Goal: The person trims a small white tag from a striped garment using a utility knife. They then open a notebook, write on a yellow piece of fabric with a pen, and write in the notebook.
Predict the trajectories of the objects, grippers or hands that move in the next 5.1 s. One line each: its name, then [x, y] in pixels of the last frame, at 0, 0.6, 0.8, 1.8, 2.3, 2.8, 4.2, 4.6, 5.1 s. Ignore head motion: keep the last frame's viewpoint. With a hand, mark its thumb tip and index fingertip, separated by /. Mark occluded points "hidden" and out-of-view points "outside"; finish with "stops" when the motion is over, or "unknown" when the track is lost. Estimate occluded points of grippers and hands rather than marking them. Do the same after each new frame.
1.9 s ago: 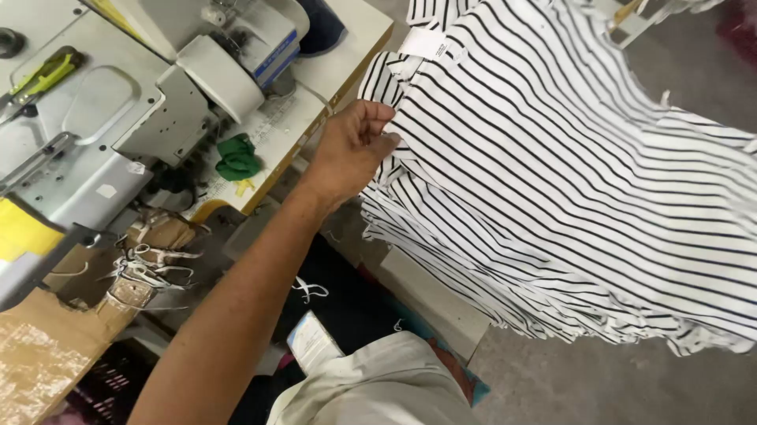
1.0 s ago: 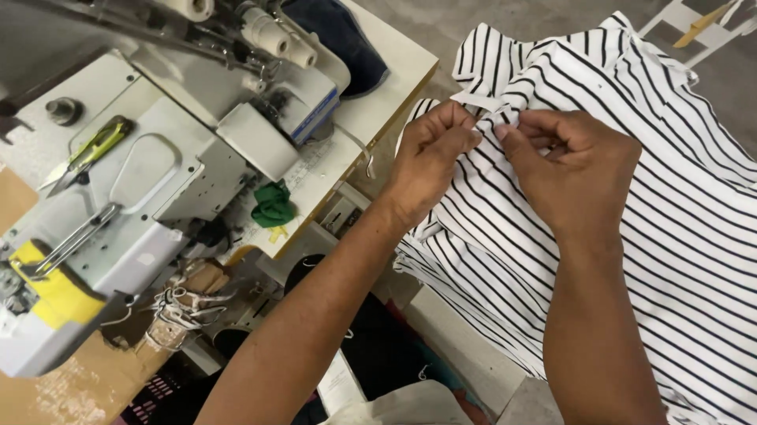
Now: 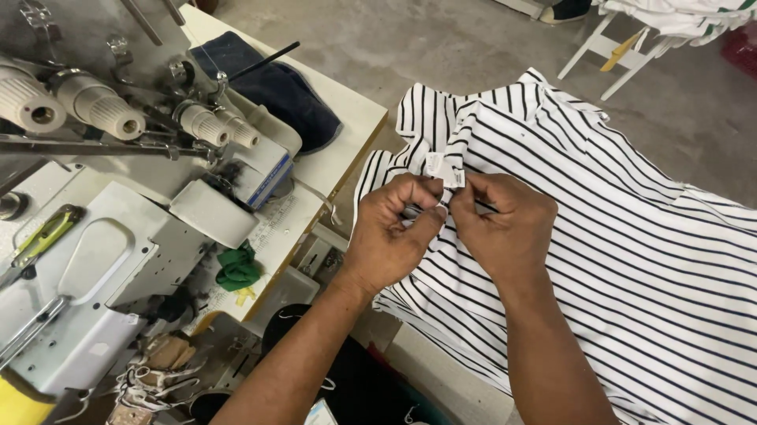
black-and-white striped garment: [603, 254] [579, 230] [579, 230] hidden hidden hidden hidden hidden hidden
small white tag: [446, 198] [389, 316] [369, 357] outside outside outside outside outside outside
yellow-green thread snips: [40, 242] [40, 242] [40, 242] hidden hidden hidden outside outside outside
left hand: [441, 210]/[436, 213] [417, 232]/[400, 207] [369, 357]/[369, 384] outside outside outside outside outside outside
right hand: [468, 180]/[463, 181] [519, 217]/[506, 219] [397, 369]/[388, 351] unknown

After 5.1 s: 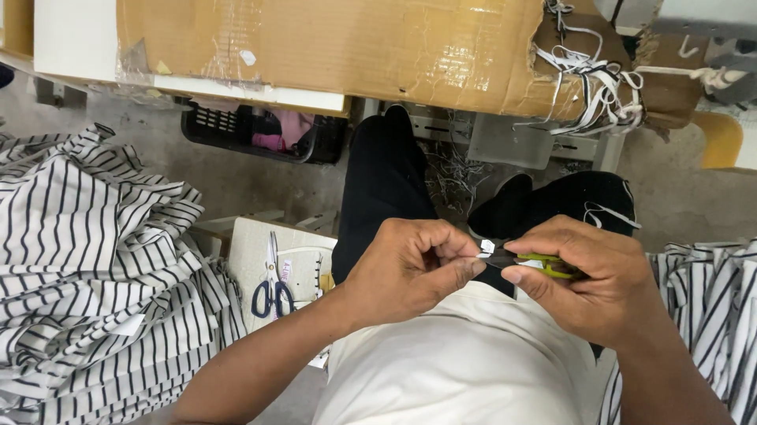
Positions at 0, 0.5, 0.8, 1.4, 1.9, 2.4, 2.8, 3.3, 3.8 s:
small white tag: [485, 250] [483, 253] [473, 253] [486, 225] [481, 223] [495, 224] [482, 237] [476, 215] [483, 217]
yellow-green thread snips: [535, 262] [532, 266] [521, 265] [528, 248] [523, 238] [534, 219] [513, 227] [523, 218] [494, 227]
left hand: [482, 264]/[474, 272] [478, 265]/[471, 276] [468, 263]/[460, 272] [480, 230]/[489, 228] [474, 224]/[486, 224] [460, 248]/[463, 223] [474, 237]/[479, 201] [474, 220]/[453, 190] [480, 219]/[456, 192]
right hand: [507, 275]/[510, 250] [503, 277]/[507, 253] [493, 267]/[497, 255] [490, 238]/[502, 220] [491, 224]/[492, 231] [508, 227]/[503, 224] [487, 236]/[484, 235] [523, 229]/[505, 201] [499, 234]/[499, 217]

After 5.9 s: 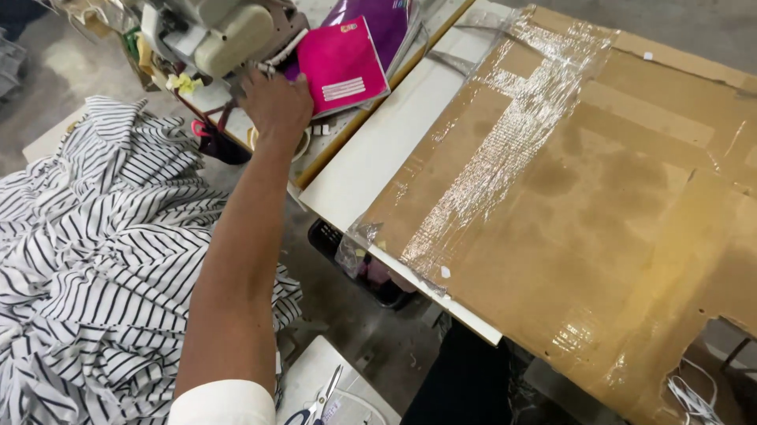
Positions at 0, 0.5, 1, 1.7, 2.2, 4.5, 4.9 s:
pink notebook: [343, 65] [347, 63] [495, 153] [522, 246] [526, 234] [483, 191] [540, 263]
left hand: [300, 75]/[282, 84] [333, 73]/[306, 63] [469, 151]/[450, 143] [479, 246]/[458, 237] [472, 245]/[483, 214] [415, 147]/[418, 143] [457, 236]/[442, 194]

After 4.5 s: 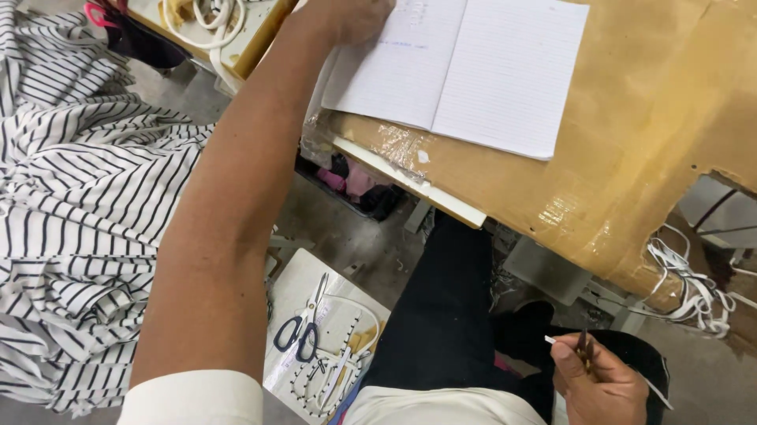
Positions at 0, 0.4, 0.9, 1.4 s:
yellow-green thread snips: [585, 354] [596, 346] [561, 234] [522, 176]
pink notebook: [455, 65] [518, 131] [532, 137] [512, 123]
clear and blue pen: hidden [427, 61] [447, 88] [453, 91]
left hand: [373, 14]/[376, 8] [426, 113]/[406, 63] [449, 123]/[427, 92] [450, 125]/[427, 92]
right hand: [558, 341]/[560, 340] [564, 331]/[565, 338] [529, 219]/[535, 220] [499, 174]/[504, 172]

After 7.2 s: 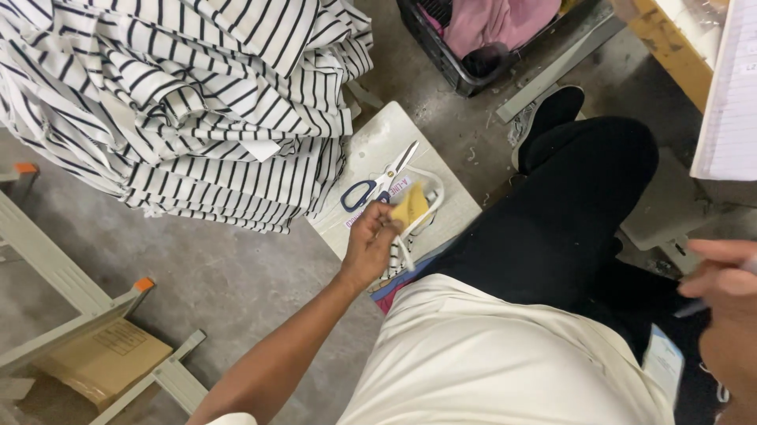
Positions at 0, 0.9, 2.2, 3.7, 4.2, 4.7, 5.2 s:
clear and blue pen: [710, 297] [477, 193] [519, 160] [517, 165] [521, 160] [557, 160] [565, 164]
yellow fabric piece: [409, 208] [425, 240] [454, 227] [454, 243] [455, 243] [458, 248] [456, 253]
left hand: [400, 223]/[399, 222] [393, 230]/[392, 229] [432, 267]/[425, 230] [435, 287]/[429, 240] [430, 288]/[424, 241] [431, 282]/[428, 240] [432, 297]/[425, 231]
right hand: [719, 272]/[693, 249] [450, 218]/[442, 208] [490, 172]/[492, 185] [483, 179]/[483, 190] [484, 176]/[484, 185] [501, 187]/[506, 174] [508, 189]/[513, 176]

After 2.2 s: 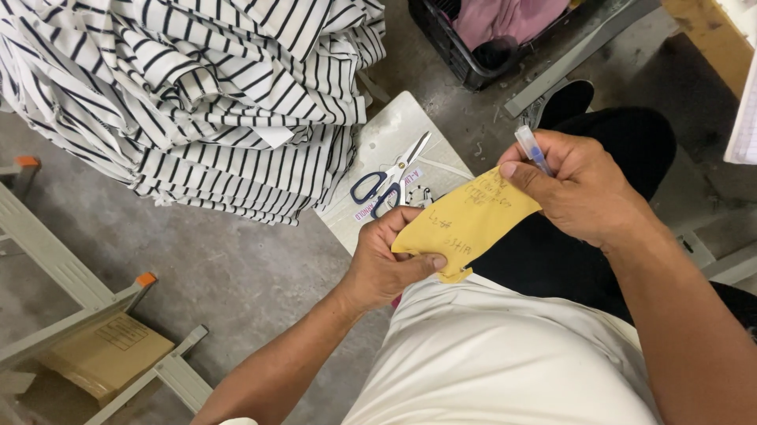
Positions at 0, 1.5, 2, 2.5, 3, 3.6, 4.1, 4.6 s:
clear and blue pen: [533, 152] [532, 158] [537, 152] [575, 151] [583, 156] [583, 157] [560, 222] [677, 280]
yellow fabric piece: [466, 221] [467, 237] [468, 236] [472, 241] [470, 246] [477, 284] [491, 303] [565, 311]
left hand: [444, 261]/[437, 224] [447, 281]/[441, 234] [443, 281]/[436, 234] [444, 276]/[441, 233] [446, 290]/[438, 224] [461, 325]/[447, 232] [479, 333]/[474, 237] [549, 342]/[560, 287]
right hand: [503, 165]/[505, 178] [496, 171]/[497, 183] [498, 168]/[498, 177] [517, 179]/[521, 166] [523, 181]/[528, 168] [524, 177]/[529, 174] [528, 257]/[495, 213] [607, 288]/[597, 247]

